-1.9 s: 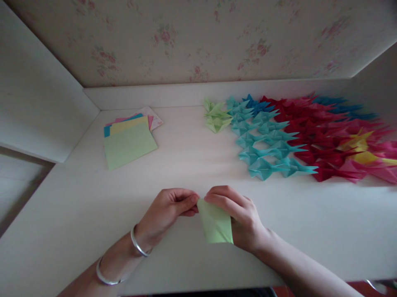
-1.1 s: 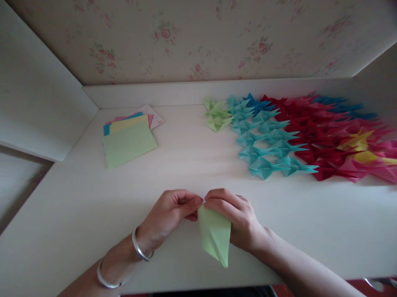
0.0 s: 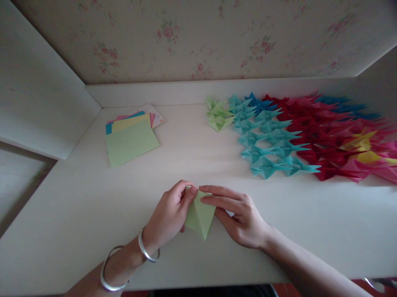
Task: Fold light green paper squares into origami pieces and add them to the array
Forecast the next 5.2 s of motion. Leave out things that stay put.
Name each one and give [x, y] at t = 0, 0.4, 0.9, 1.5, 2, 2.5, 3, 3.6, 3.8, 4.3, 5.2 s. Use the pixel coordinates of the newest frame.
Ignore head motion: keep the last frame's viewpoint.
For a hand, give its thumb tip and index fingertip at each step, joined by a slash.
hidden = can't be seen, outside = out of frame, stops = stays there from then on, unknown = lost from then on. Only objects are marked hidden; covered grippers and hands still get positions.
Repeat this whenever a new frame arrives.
light green folded origami paper: [200, 213] [201, 219] [195, 217] [202, 203] [203, 201] [203, 203] [202, 204] [203, 206] [205, 207] [202, 204] [203, 201]
left hand: [198, 187]/[198, 194] [198, 191]/[193, 207] [195, 185]/[190, 201] [210, 226]/[205, 187] [200, 208]/[204, 187] [205, 215]/[208, 190] [205, 212]/[212, 191] [205, 215]/[213, 199] [207, 218]/[216, 204] [205, 207]/[196, 228] [198, 196]/[202, 180]
right hand: [220, 207]/[201, 203] [206, 199]/[200, 206] [208, 200]/[202, 197] [219, 186]/[215, 186] [217, 207]/[209, 190] [214, 203]/[208, 193] [214, 214]/[210, 201] [218, 231]/[210, 206] [217, 229]/[209, 211] [211, 205]/[211, 211] [212, 198]/[213, 200]

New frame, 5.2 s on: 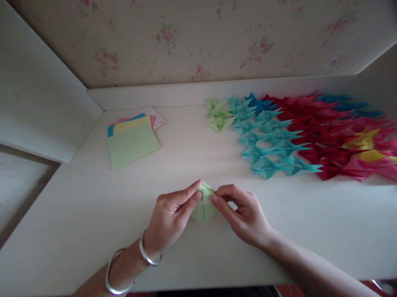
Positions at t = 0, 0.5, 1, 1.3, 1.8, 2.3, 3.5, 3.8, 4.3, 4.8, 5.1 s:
light green folded origami paper: [204, 202] [204, 204] [204, 209] [202, 215] [206, 215] [207, 214] [207, 212] [208, 222] [211, 228] [209, 221] [209, 217]
left hand: [200, 197]/[203, 181] [200, 197]/[204, 187] [201, 197]/[204, 189] [201, 195]/[202, 199] [201, 192]/[200, 193] [202, 194]/[201, 205] [203, 194]/[195, 210] [207, 200]/[195, 216] [216, 222]/[206, 231] [213, 213]/[206, 225] [211, 206]/[208, 219]
right hand: [213, 199]/[214, 201] [213, 199]/[214, 201] [212, 201]/[212, 203] [208, 203]/[208, 197] [205, 206]/[203, 209] [205, 204]/[206, 214] [210, 195]/[202, 205] [208, 198]/[205, 206] [210, 199]/[208, 208] [207, 200]/[205, 201] [208, 206]/[205, 191]

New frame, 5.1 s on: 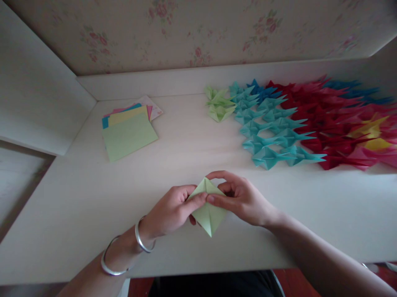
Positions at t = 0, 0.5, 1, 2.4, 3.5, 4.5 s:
light green folded origami paper: [208, 207] [216, 212] [222, 203] [207, 182] [210, 197] [215, 201]
left hand: [210, 196]/[208, 209] [210, 197]/[208, 213] [200, 193]/[209, 180] [201, 184]/[201, 192] [203, 193]/[202, 192] [207, 198]/[215, 195]
right hand: [207, 197]/[204, 182] [212, 186]/[210, 195] [219, 174]/[215, 183] [219, 185]/[216, 197] [218, 190]/[210, 180] [218, 184]/[218, 195]

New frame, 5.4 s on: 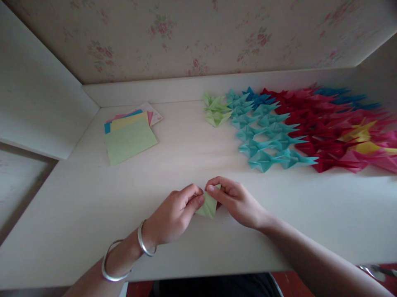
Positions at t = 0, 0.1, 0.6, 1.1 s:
light green folded origami paper: [208, 204] [209, 204] [210, 206] [207, 193]
right hand: [207, 185]/[205, 192] [209, 183]/[209, 197] [208, 190]/[207, 190] [201, 197]/[203, 211]

